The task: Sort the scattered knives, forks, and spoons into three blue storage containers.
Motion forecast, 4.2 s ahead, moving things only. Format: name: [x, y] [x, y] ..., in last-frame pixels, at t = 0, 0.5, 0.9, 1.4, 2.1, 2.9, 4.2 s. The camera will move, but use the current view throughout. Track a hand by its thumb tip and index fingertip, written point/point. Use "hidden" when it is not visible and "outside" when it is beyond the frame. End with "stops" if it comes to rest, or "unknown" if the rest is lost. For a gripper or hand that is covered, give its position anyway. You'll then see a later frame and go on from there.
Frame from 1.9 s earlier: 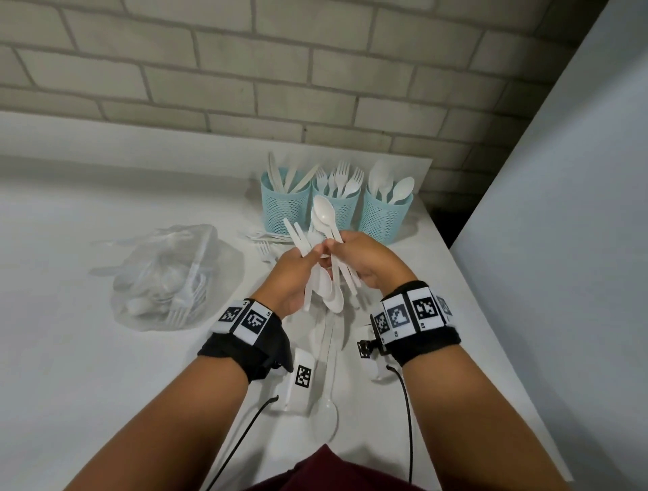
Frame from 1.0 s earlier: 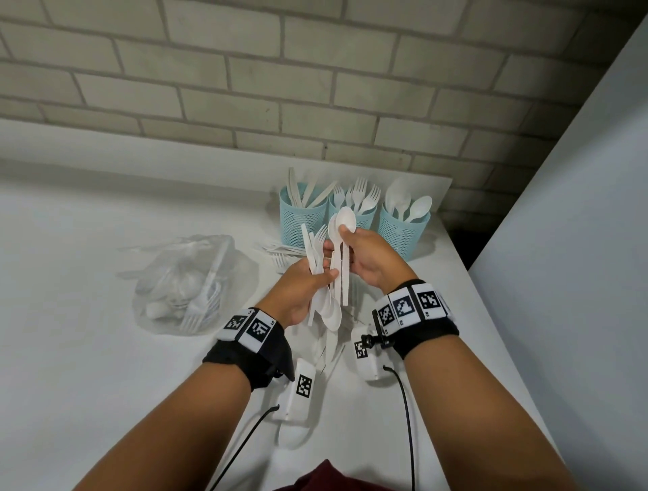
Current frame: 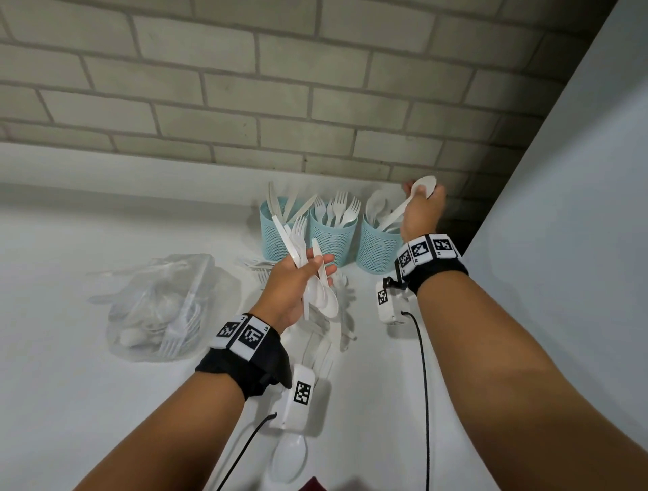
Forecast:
white plastic knife: hidden [324, 295] [321, 287] [310, 197] [297, 209] stops
pair of white plastic spoons: [317, 277] [295, 268] [284, 262] [275, 260] [278, 269] [282, 264] [349, 237]
white plastic fork: [303, 265] [283, 266] [275, 264] [265, 263] [267, 270] [271, 272] [295, 275]
left hand: [320, 258]/[322, 248] [302, 256]/[302, 240] [289, 251]/[292, 241] [278, 251]/[284, 240] [280, 256]/[295, 251] [285, 258]/[287, 244] [308, 255]/[320, 247]
right hand: [420, 190]/[419, 180] [347, 205]/[345, 196] [315, 294]/[307, 290] [328, 191]/[323, 192] [326, 193]/[327, 185] [294, 256]/[307, 273] [366, 218]/[361, 225]

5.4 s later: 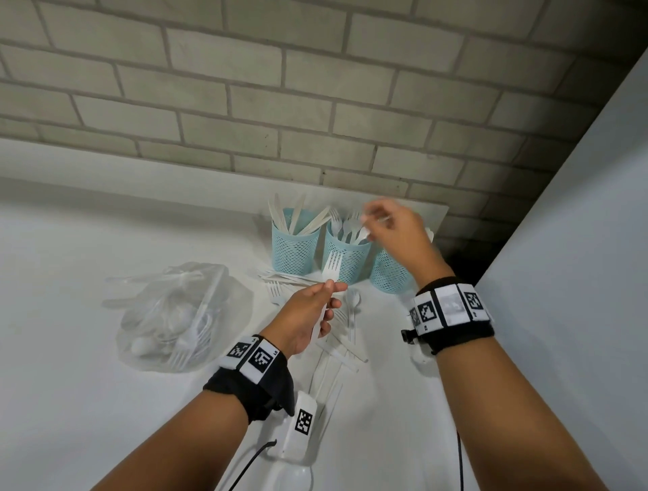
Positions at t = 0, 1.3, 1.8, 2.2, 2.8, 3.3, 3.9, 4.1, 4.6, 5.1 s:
bunch of white plastic forks: [287, 282] [291, 282] [296, 287] [304, 314] [312, 293] [319, 285] [315, 282] [312, 281] [311, 277] [337, 264]
white plastic knife: hidden hidden hidden hidden [314, 292] [318, 282] [323, 279] [318, 284] [316, 289] [325, 299]
left hand: [330, 280]/[347, 283] [311, 299]/[263, 282] [292, 298]/[287, 303] [298, 299]/[297, 300] [313, 279]/[326, 283] [315, 268]/[321, 264] [309, 262]/[317, 262] [311, 267]/[314, 259] [313, 266]/[316, 256] [330, 275]/[330, 264]
right hand: [362, 217]/[363, 206] [312, 279]/[311, 287] [316, 296]/[321, 297] [303, 311]/[305, 309] [313, 291]/[310, 294] [319, 278]/[321, 300] [343, 281]/[350, 280] [353, 263]/[362, 261] [352, 245]/[348, 249] [328, 235]/[336, 243]

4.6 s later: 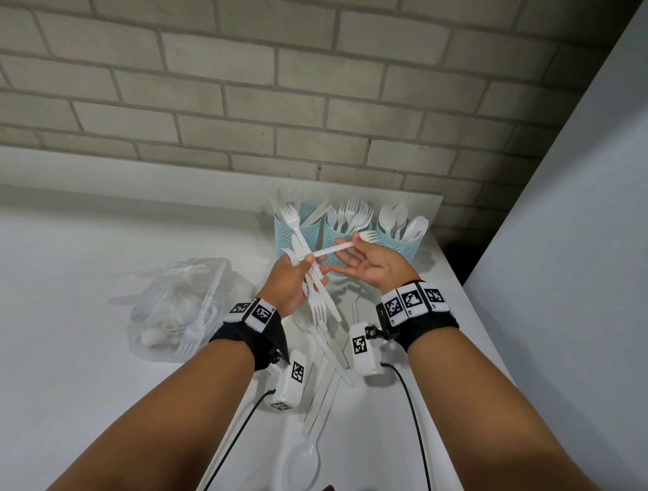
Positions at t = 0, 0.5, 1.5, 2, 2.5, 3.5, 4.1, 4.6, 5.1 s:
bunch of white plastic forks: [311, 265] [335, 251] [363, 241] [338, 249] [348, 249] [347, 266] [372, 241] [344, 237] [366, 216]
white plastic knife: [316, 278] [325, 288] [317, 277] [317, 288] [321, 283] [300, 270] [302, 281] [314, 291] [318, 288]
left hand: [313, 256]/[315, 247] [330, 264]/[329, 254] [328, 257]/[331, 256] [325, 282]/[334, 249] [332, 267]/[337, 267] [305, 245]/[307, 245] [309, 254]/[311, 252] [314, 262]/[332, 266] [320, 258]/[336, 262]
right hand: [350, 235]/[346, 238] [326, 226]/[334, 233] [355, 219]/[344, 231] [309, 256]/[318, 258] [328, 243]/[337, 248] [317, 266]/[319, 266] [364, 223]/[358, 229] [333, 228]/[330, 222] [363, 189]/[358, 203]

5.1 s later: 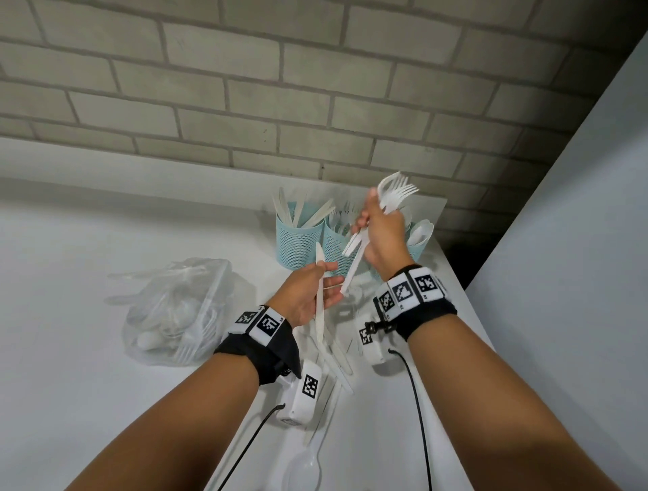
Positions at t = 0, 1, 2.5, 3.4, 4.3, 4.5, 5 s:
bunch of white plastic forks: [376, 223] [352, 226] stops
white plastic knife: [320, 292] [314, 279] [311, 216] hidden hidden hidden hidden
white plastic spoon: [331, 362] [331, 362] [331, 362] [331, 362] hidden hidden [300, 328]
bunch of white plastic knives: [319, 405] [319, 405] [319, 405] [319, 405] [319, 405] [311, 390] [290, 354]
left hand: [323, 261]/[340, 266] [315, 255]/[329, 251] [308, 278]/[316, 275] [345, 330]/[309, 333] [307, 327]/[300, 334] [300, 327]/[305, 333] [319, 306]/[311, 329]
right hand: [369, 191]/[363, 206] [350, 195]/[360, 174] [323, 203]/[323, 198] [338, 318]/[351, 322] [358, 339]/[361, 355] [328, 353]/[356, 360] [353, 306]/[345, 309]

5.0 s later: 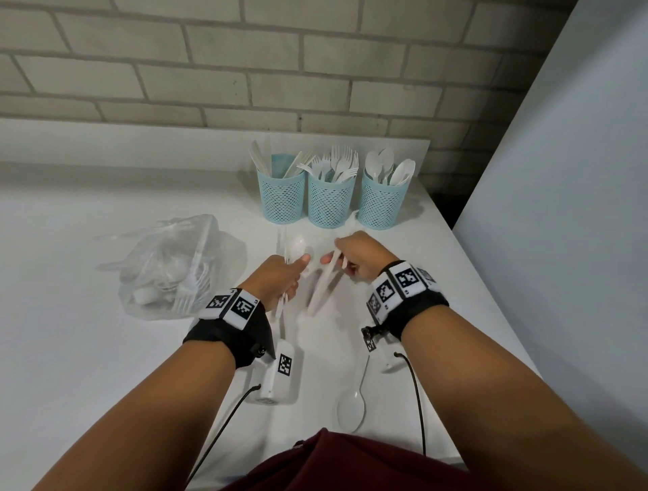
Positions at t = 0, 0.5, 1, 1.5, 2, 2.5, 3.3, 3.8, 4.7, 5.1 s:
white plastic spoon: [359, 386] [359, 386] [359, 386] [352, 380] [330, 355] [341, 224] [330, 211] [341, 192] [370, 155] [451, 92]
white plastic spoon: [291, 271] [323, 262] [327, 284] [306, 294] [298, 268] [295, 246] [304, 232] [309, 225] [342, 190] [410, 125]
bunch of white plastic knives: [282, 294] [326, 303] [331, 325] [311, 321] [300, 297] [291, 280] [296, 250] [301, 243] [307, 229] [308, 206]
white plastic fork: [331, 265] [341, 239] [326, 274] [305, 282] [295, 258] [298, 246] [312, 245] [315, 243] [322, 240] [322, 221]
left hand: [308, 251]/[302, 273] [331, 244]/[345, 261] [334, 256]/[344, 276] [308, 255]/[319, 276] [302, 244]/[309, 257] [300, 250]/[310, 242] [313, 236]/[320, 240] [312, 226]/[321, 229] [322, 222]/[332, 227] [319, 203]/[330, 210]
right hand: [341, 249]/[334, 252] [334, 231]/[326, 239] [329, 286]/[329, 260] [365, 356]/[360, 331] [346, 348]/[337, 335] [339, 234]/[339, 225] [322, 220]/[315, 218] [329, 194]/[325, 199] [352, 168]/[346, 170] [424, 106]/[425, 99]

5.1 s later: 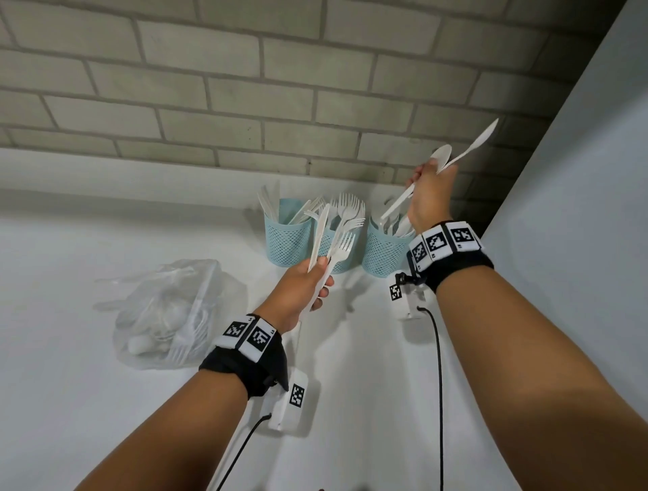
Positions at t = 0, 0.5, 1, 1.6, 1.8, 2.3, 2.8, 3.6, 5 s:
bunch of white plastic knives: [314, 261] [308, 259] [307, 264] [309, 261] [313, 259] [331, 223] [354, 255] [327, 293] [321, 187]
white plastic fork: [326, 272] [321, 270] [320, 268] [318, 273] [318, 276] [321, 277] [275, 255] [248, 260] [277, 269]
left hand: [325, 254]/[335, 261] [318, 254]/[328, 261] [322, 263]/[331, 260] [320, 265]/[330, 263] [324, 266]/[337, 264] [324, 271]/[339, 269] [275, 246]/[284, 237] [244, 242]/[254, 243] [274, 251]/[290, 255]
right hand: [431, 165]/[432, 158] [411, 197]/[420, 167] [364, 177]/[362, 168] [314, 233]/[311, 228] [314, 231]/[310, 228] [341, 197]/[338, 200] [349, 221]/[346, 214] [299, 283]/[296, 286] [318, 148]/[313, 164]

